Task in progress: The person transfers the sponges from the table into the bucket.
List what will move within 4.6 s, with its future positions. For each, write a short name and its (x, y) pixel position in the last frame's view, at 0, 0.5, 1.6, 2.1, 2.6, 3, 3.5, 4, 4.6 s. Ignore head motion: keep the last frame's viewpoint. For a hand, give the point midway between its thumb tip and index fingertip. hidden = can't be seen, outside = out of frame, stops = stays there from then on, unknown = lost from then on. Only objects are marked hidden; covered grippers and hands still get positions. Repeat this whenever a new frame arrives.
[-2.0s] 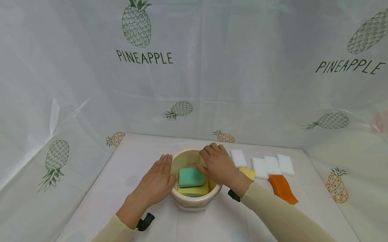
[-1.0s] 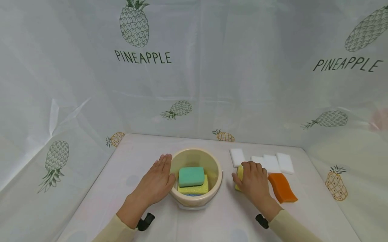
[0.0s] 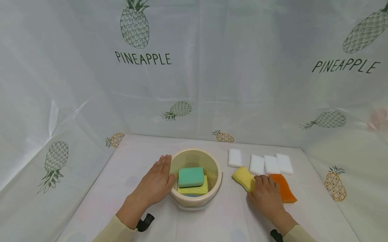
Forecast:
yellow sponge: (244, 179) (247, 180) (247, 179) (248, 176) (245, 163) (236, 149) (212, 150) (196, 160) (192, 168)
right hand: (257, 188) (260, 187) (258, 187) (259, 182) (256, 168) (247, 156) (220, 154) (204, 163) (198, 170)

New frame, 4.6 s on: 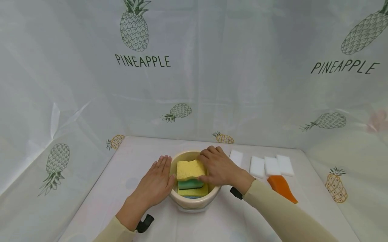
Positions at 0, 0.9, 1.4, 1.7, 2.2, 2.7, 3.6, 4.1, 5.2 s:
orange sponge: (282, 188) (282, 188) (282, 188) (282, 188) (282, 188) (272, 181) (284, 188) (285, 189) (282, 182)
right hand: (198, 171) (196, 172) (208, 161) (221, 158) (251, 165) (277, 184) (294, 195) (295, 198) (292, 191)

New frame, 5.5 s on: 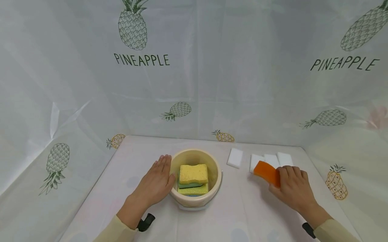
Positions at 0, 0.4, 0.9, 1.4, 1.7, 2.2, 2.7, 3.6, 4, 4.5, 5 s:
orange sponge: (268, 173) (252, 165) (233, 154) (206, 151) (195, 160) (190, 165) (189, 167) stops
right hand: (280, 181) (264, 171) (244, 159) (216, 155) (203, 162) (197, 166) (194, 169) (202, 159) (222, 148) (248, 150) (261, 155)

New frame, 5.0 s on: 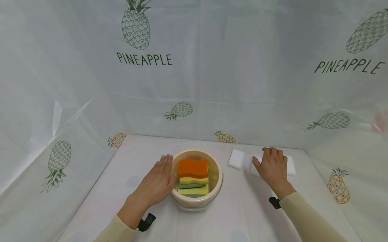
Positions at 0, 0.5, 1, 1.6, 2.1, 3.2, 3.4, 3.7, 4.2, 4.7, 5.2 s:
white sponge: (255, 166) (255, 166) (254, 163) (257, 163) (263, 167) (264, 167) (264, 168) (262, 167) (256, 163) (246, 154) (228, 149)
right hand: (262, 157) (261, 165) (259, 169) (262, 172) (274, 176) (275, 181) (275, 181) (274, 180) (268, 171) (258, 163) (240, 157)

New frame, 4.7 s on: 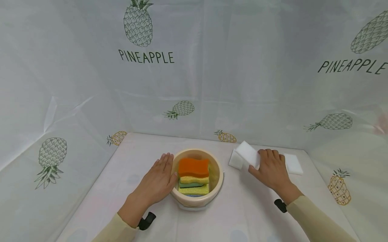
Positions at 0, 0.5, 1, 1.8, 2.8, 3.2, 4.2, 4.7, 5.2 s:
white sponge: (248, 154) (229, 149) (208, 157) (194, 176) (192, 179) (192, 180) (194, 194) stops
right hand: (259, 162) (241, 156) (219, 162) (205, 179) (202, 182) (202, 183) (204, 182) (216, 169) (250, 155)

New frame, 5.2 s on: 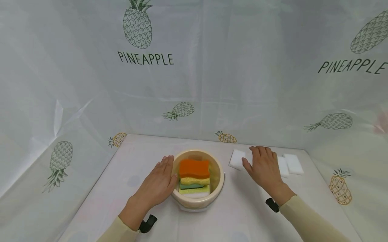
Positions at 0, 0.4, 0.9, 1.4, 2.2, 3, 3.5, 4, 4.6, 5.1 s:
white sponge: (282, 167) (282, 167) (282, 167) (279, 162) (276, 163) (267, 159) (259, 154) (249, 151) (232, 150) (209, 159)
right hand: (251, 156) (275, 164) (284, 172) (284, 174) (283, 175) (277, 172) (269, 166) (260, 160) (245, 157) (222, 164)

